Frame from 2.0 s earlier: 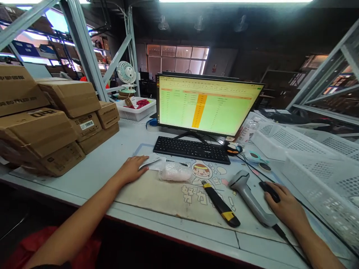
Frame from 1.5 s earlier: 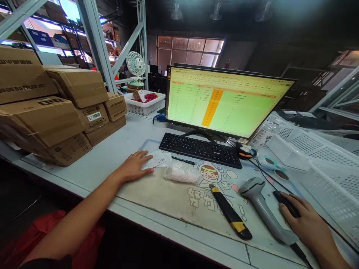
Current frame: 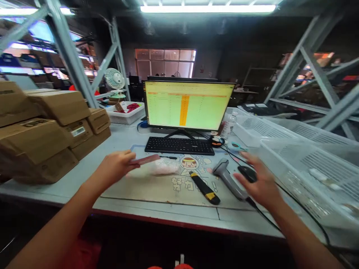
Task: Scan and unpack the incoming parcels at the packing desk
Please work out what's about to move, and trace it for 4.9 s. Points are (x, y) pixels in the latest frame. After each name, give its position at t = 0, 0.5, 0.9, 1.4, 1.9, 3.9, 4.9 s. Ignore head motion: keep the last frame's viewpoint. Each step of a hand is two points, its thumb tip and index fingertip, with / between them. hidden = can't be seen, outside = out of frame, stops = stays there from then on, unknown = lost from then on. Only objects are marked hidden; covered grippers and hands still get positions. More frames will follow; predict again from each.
flat clear plastic bag with label: (144, 159) (286, 121) hidden hidden hidden hidden hidden
small white bubble-wrapped item: (165, 167) (165, 167) (176, 167) (226, 150) hidden hidden hidden
white drink bottle: hidden hidden hidden hidden hidden (351, 117) outside
left hand: (140, 164)/(135, 165) (172, 163)/(168, 148) (170, 175)/(173, 166) (178, 173)/(176, 159) (179, 174)/(178, 171) (180, 168)/(182, 169) outside
right hand: (232, 175)/(236, 156) (286, 135)/(271, 138) (198, 168)/(200, 156) (232, 159)/(238, 158) (317, 152)/(313, 155) outside/(355, 110) outside

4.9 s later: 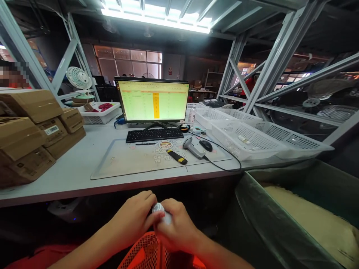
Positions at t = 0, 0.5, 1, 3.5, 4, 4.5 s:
white drink bottle: (165, 217) (164, 220) (163, 229) hidden hidden (175, 168)
white bottle cap: (158, 208) (157, 211) (156, 221) hidden hidden (147, 180)
left hand: (162, 210)/(154, 214) (162, 209)/(164, 207) (159, 213)/(154, 221) unknown
right hand: (158, 223)/(161, 222) (160, 220)/(160, 220) (159, 230)/(158, 231) unknown

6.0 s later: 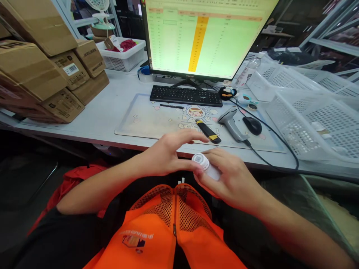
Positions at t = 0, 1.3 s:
white drink bottle: (210, 170) (207, 180)
white bottle cap: (199, 160) (200, 176)
left hand: (205, 171)/(210, 146) (196, 179)/(191, 176)
right hand: (198, 168)/(198, 167) (199, 183)/(197, 181)

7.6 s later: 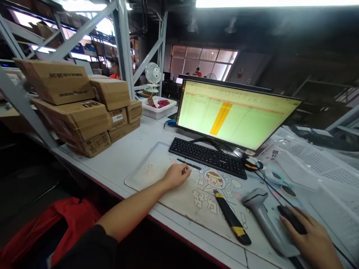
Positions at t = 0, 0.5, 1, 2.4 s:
right hand: (281, 213)/(281, 203) (283, 215)/(279, 202) (282, 212)/(278, 204) (285, 213)/(288, 206)

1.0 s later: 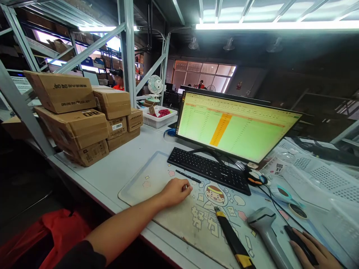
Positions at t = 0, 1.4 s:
right hand: (293, 241)/(288, 230) (296, 242)/(299, 234)

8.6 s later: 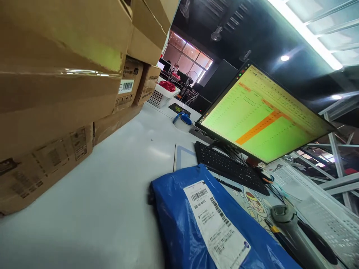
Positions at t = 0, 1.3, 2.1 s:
grey barcode scanner: (294, 233) (305, 245) (339, 227)

